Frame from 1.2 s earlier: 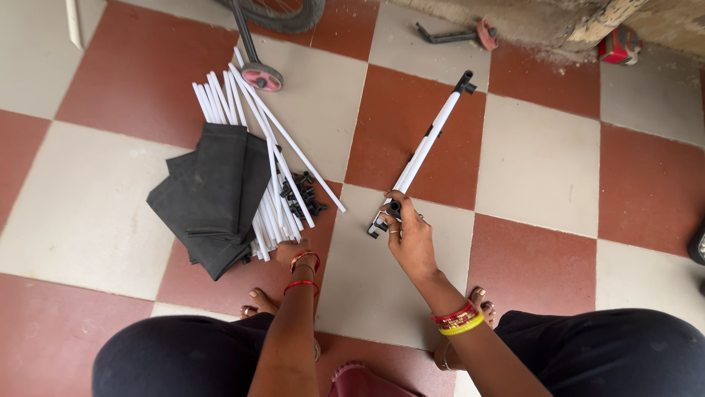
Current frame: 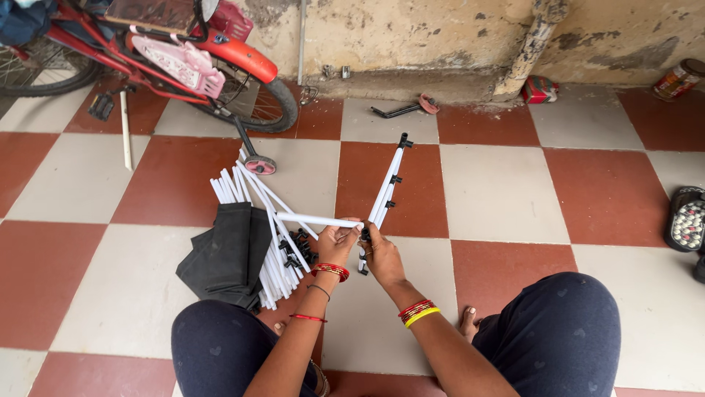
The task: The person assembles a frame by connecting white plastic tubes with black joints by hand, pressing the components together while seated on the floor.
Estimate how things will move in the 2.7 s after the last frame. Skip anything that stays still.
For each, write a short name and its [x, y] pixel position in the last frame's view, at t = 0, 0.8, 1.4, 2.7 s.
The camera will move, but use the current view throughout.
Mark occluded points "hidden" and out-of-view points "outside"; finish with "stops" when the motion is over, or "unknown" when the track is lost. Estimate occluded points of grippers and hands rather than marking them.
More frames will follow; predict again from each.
white tube frame with black joints: [384, 195] [386, 194] [385, 193] [407, 203]
white plastic tube: [318, 221] [351, 205] [363, 212] [359, 210]

